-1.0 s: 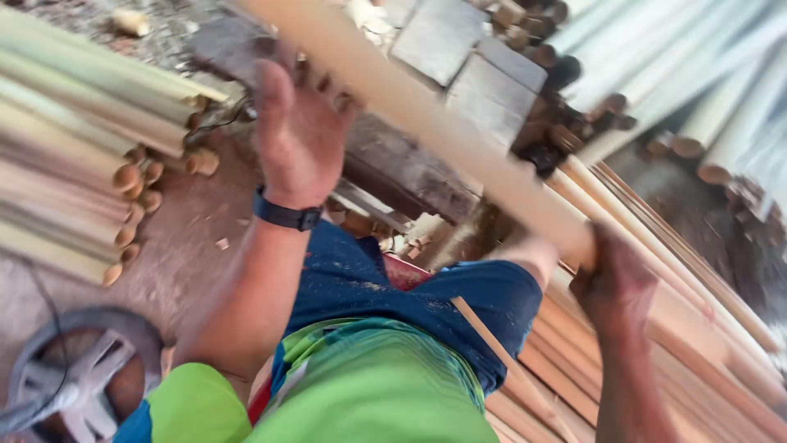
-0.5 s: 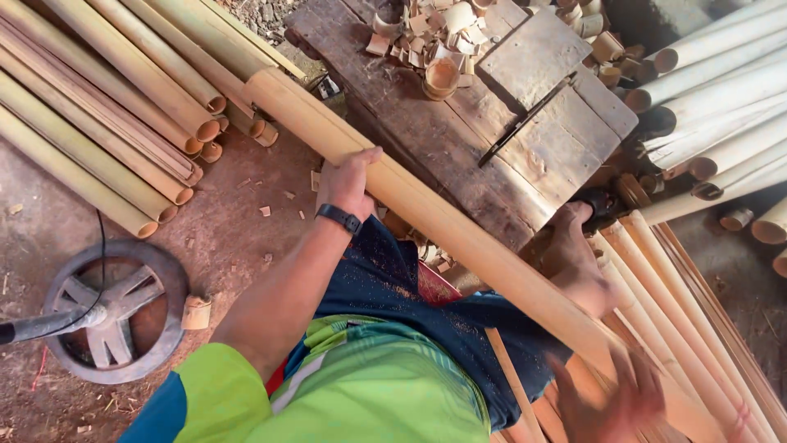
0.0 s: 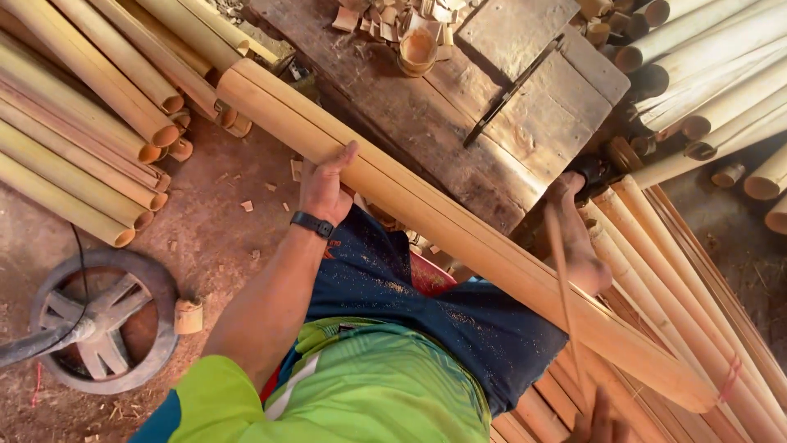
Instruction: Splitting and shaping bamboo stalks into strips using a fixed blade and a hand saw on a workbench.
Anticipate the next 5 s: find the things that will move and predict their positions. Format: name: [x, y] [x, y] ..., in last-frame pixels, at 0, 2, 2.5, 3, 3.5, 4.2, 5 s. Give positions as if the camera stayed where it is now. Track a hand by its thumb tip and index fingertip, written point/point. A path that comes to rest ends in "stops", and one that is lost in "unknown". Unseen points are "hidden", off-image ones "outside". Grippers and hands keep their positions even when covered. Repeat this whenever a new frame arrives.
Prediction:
split bamboo tube: [465, 236] [477, 229] [517, 231] [616, 274] [643, 259] [649, 247] [658, 227]
thin bamboo measuring stick: [569, 314] [560, 259] [528, 222] [637, 286] [660, 261] [665, 253] [678, 239]
left hand: [352, 146]/[343, 131] [329, 170]/[323, 150] [446, 129]/[442, 135] [523, 188]/[536, 173] [532, 167]/[532, 161] [537, 147]/[542, 148] [561, 126]/[560, 129]
right hand: [586, 415]/[590, 412] [491, 245]/[512, 214] [513, 261]/[538, 220] [615, 300]/[625, 264] [632, 274]/[639, 238] [648, 274]/[660, 248] [701, 273]/[720, 268]

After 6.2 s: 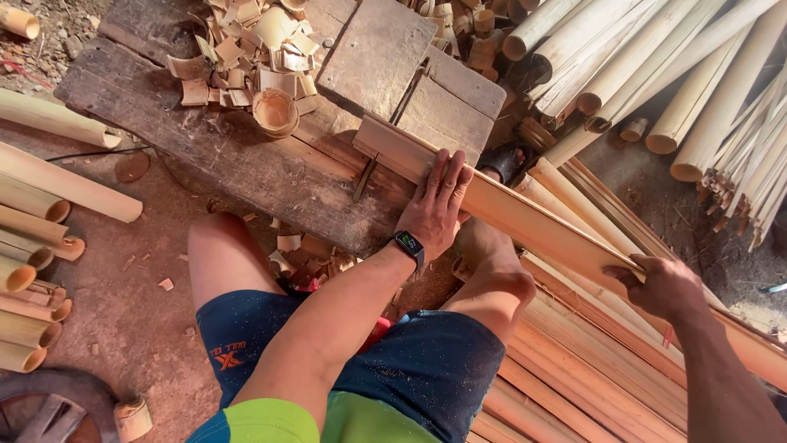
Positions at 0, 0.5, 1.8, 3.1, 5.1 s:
split bamboo tube: [572, 246] [572, 247] [571, 239] [463, 281] hidden
thin bamboo measuring stick: [603, 246] [602, 244] [599, 234] hidden [536, 352]
left hand: [464, 211]/[467, 163] [461, 211]/[471, 163] [452, 191]/[461, 155] [322, 211]/[343, 217] [220, 228]/[216, 201]
right hand: [609, 275]/[620, 264] [611, 275]/[614, 268] [595, 263]/[609, 253] [554, 331]/[559, 319] [507, 407]/[493, 424]

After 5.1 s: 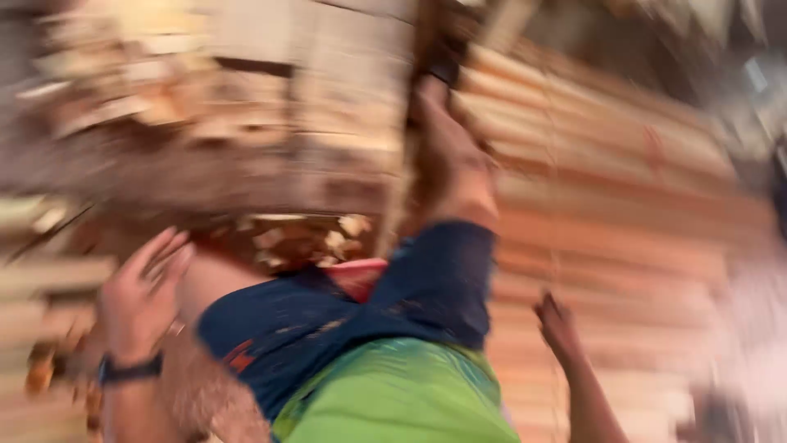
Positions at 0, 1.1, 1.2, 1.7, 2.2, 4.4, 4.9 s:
long bamboo tube with a rough end: hidden [604, 239] [604, 239] [604, 239] [604, 239] [481, 234] [554, 188]
thin bamboo measuring stick: [552, 234] [593, 256] [592, 257] [545, 292] [549, 316] [524, 238] [575, 183]
left hand: [187, 252]/[174, 231] [344, 276]/[347, 255] [364, 277]/[364, 253] [522, 249]/[509, 243] [492, 244]/[474, 240] unknown
right hand: [545, 295]/[540, 315] [538, 287]/[535, 311] [537, 289]/[539, 313] [539, 291]/[518, 293] [525, 338]/[507, 342] [551, 267]/[575, 239] [574, 217]/[588, 179]

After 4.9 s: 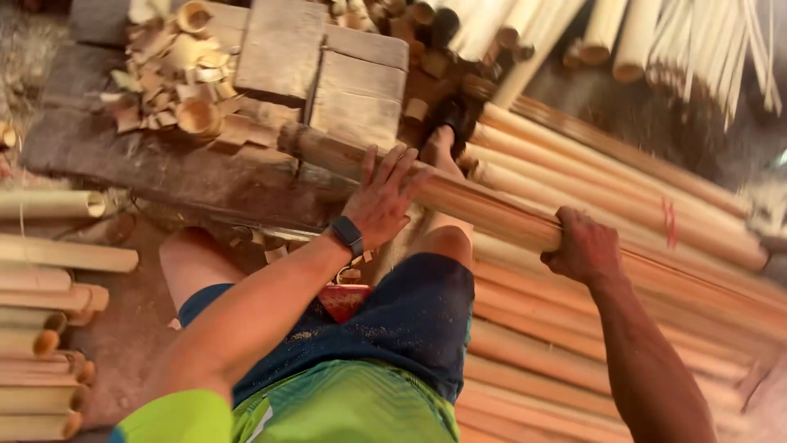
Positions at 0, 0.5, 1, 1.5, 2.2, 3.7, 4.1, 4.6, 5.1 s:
long bamboo tube with a rough end: [529, 225] [540, 193] [538, 191] [540, 183] [545, 189] [557, 223] [613, 197] [637, 146] [332, 61]
thin bamboo measuring stick: [547, 221] [545, 182] [547, 174] [547, 166] [556, 176] [578, 219] [694, 210] [660, 195] [508, 257]
left hand: [409, 217]/[433, 171] [409, 195]/[404, 146] [397, 183]/[408, 145] [392, 177]/[400, 139] [403, 197]/[407, 144] [452, 111]/outside [412, 112]/[421, 95] [546, 253]/[539, 217] outside
right hand: [545, 255]/[560, 218] [539, 218]/[545, 181] [535, 210]/[550, 177] [530, 214]/[550, 176] [536, 217]/[553, 190] [582, 282]/[589, 240] [675, 254]/[741, 260] [741, 113]/[741, 113] [554, 273]/[575, 221]

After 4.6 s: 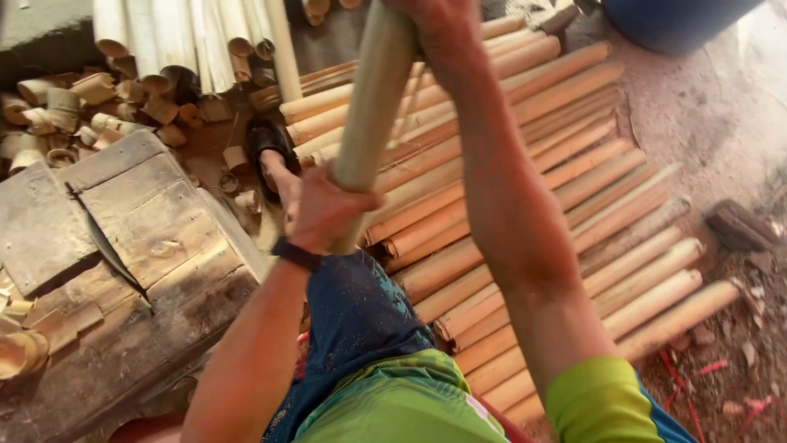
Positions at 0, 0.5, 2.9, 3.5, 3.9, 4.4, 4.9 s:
long bamboo tube with a rough end: [387, 55] [7, 227] [264, 270] [227, 276] [240, 285] [264, 261] [294, 261]
thin bamboo measuring stick: [412, 92] [376, 221] [292, 248] [256, 256] [268, 253] [295, 222] [327, 223]
left hand: [384, 201]/[363, 175] outside outside/[11, 400] outside/[13, 364] outside outside [42, 428]/[30, 418]
right hand: outside [415, 203]/[393, 152] [247, 274]/[244, 260] [252, 296]/[224, 264] [289, 275]/[261, 252] [313, 249]/[294, 221] [341, 251]/[319, 224]

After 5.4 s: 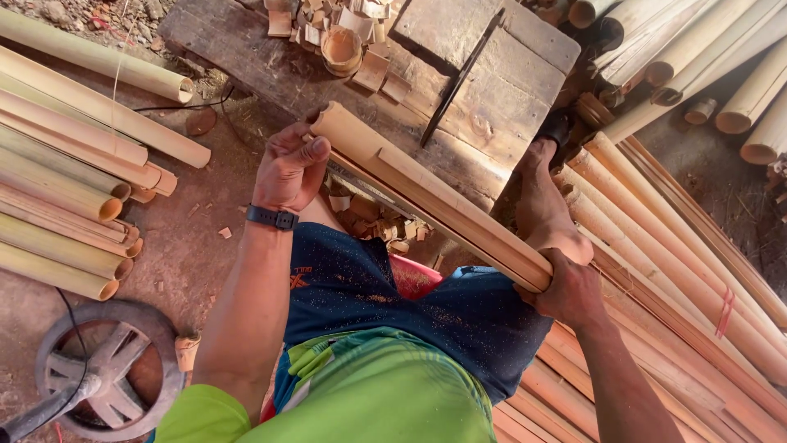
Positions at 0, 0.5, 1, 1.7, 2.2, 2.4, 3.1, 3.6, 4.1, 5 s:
long bamboo tube with a rough end: [529, 268] [536, 267] [573, 261] [615, 213] [620, 206] [625, 210] [638, 219] [646, 219] [647, 218] [648, 203]
thin bamboo measuring stick: [545, 265] [549, 267] [584, 262] [636, 211] [637, 204] [645, 209] [670, 219] [678, 224] [676, 219] [654, 238]
left hand: [318, 147]/[316, 131] [328, 140]/[327, 96] [369, 119]/[366, 83] [514, 182]/[538, 137] [518, 177]/[537, 132] [516, 173]/[536, 139] [526, 185]/[539, 134] [513, 155]/[528, 130] [526, 153]/[528, 130] [525, 154]/[550, 122]
right hand: [516, 291]/[541, 257] [518, 287]/[543, 260] [556, 287]/[574, 251] [595, 235]/[607, 205] [605, 235]/[613, 205] [612, 242]/[620, 216] [648, 261]/[668, 230] [638, 256]/[674, 228] [639, 247]/[670, 224] [645, 236]/[673, 232]

